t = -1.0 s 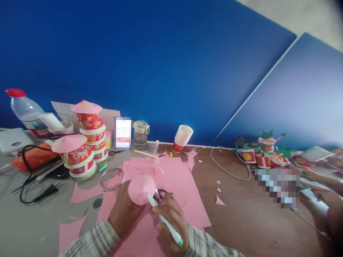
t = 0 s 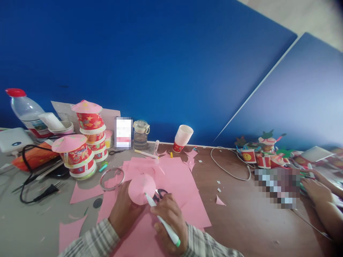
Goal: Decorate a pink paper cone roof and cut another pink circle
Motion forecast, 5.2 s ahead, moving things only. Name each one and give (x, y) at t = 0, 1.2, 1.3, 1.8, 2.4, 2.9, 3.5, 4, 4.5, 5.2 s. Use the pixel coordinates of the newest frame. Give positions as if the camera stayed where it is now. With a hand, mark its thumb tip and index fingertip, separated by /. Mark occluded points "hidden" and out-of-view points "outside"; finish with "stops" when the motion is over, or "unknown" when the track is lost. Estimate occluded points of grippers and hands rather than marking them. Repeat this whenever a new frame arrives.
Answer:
white marker with green end: (162, 219) (167, 216) (165, 215) (165, 217) (166, 224) (164, 230) (164, 232) (163, 229) (164, 230) (167, 231)
right hand: (156, 225)/(152, 211) (161, 220)/(156, 207) (159, 220)/(154, 208) (160, 221)/(155, 209) (160, 228)/(156, 215) (157, 234)/(153, 220) (157, 230)/(152, 224) (155, 230)/(150, 222) (156, 231)/(152, 224) (158, 231)/(154, 223)

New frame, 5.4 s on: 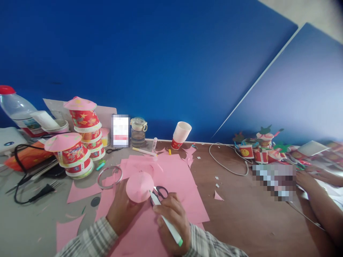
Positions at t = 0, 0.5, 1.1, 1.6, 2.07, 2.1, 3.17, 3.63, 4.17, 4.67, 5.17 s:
white marker with green end: (166, 219) (163, 225) (160, 227) (163, 228) (165, 220) (165, 221) (164, 225) (168, 221) (174, 197) (170, 197) (171, 198)
right hand: (159, 220)/(155, 211) (156, 226)/(151, 219) (151, 228)/(147, 221) (155, 228)/(151, 222) (158, 221)/(154, 212) (158, 221)/(153, 212) (156, 224)/(152, 216) (162, 224)/(160, 211) (166, 199)/(168, 187) (162, 200)/(165, 185) (164, 202)/(165, 186)

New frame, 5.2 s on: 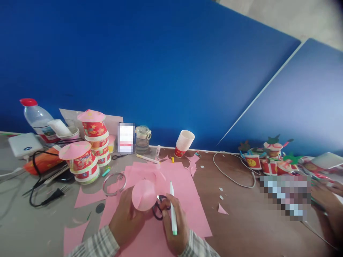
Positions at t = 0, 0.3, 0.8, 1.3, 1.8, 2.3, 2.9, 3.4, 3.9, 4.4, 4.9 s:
white marker with green end: (173, 208) (174, 208) (172, 204) (176, 212) (180, 190) (175, 194) (177, 193) (179, 197) (172, 222) (172, 228) (170, 231)
pink paper cone roof: (144, 195) (144, 196) (145, 196) (145, 195) (145, 194) (144, 194) (144, 199) stops
left hand: (145, 205)/(145, 188) (146, 205)/(144, 188) (146, 206)/(143, 186) (144, 205)/(144, 189) (145, 205)/(144, 189) (148, 205)/(145, 188) (148, 214)/(138, 185) (150, 217)/(141, 186) (150, 211)/(148, 198) stops
right hand: (166, 212)/(168, 196) (165, 210)/(169, 196) (163, 215)/(168, 200) (170, 210)/(168, 200) (181, 189)/(170, 187) (176, 191)/(167, 190) (177, 191)/(169, 190) (178, 195)/(168, 193) (166, 219)/(158, 216) (164, 224)/(159, 220) (162, 227)/(157, 223)

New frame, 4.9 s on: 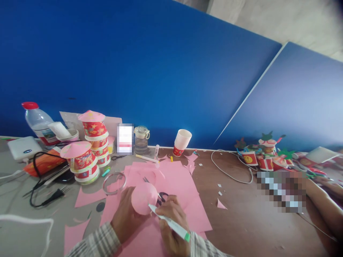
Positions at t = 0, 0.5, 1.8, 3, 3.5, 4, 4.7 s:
white marker with green end: (169, 222) (172, 226) (151, 189) (149, 193) (148, 193) (173, 186) (171, 227)
right hand: (162, 219)/(157, 214) (162, 224)/(158, 218) (140, 206)/(142, 181) (141, 211)/(140, 184) (139, 210)/(137, 185) (163, 199)/(165, 175) (164, 225)/(158, 216)

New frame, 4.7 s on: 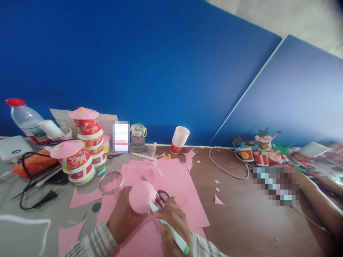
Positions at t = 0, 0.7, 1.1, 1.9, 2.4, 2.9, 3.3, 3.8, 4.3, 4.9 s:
white marker with green end: (168, 226) (168, 226) (167, 205) (178, 187) (181, 186) (180, 189) (174, 201) (165, 211) (175, 205) (174, 207)
pink paper cone roof: (143, 197) (143, 197) (143, 196) (160, 183) (162, 181) (161, 187) (151, 202) (144, 214) (146, 215) (153, 210)
short red and white paper cup base: hidden hidden hidden (143, 201) (130, 191) stops
left hand: (146, 209)/(145, 196) (147, 210)/(144, 196) (149, 210)/(144, 194) (151, 218)/(144, 192) (140, 199)/(120, 171) (148, 222)/(144, 199) (152, 225)/(152, 213) (151, 216)/(147, 224) (152, 217)/(146, 229) (154, 221)/(152, 218)
right hand: (161, 225)/(155, 216) (160, 223)/(154, 216) (160, 210)/(163, 194) (171, 188)/(172, 177) (172, 186)/(172, 177) (168, 189)/(170, 183) (159, 203)/(162, 197) (154, 213)/(157, 198) (163, 209)/(168, 193) (165, 205)/(166, 195)

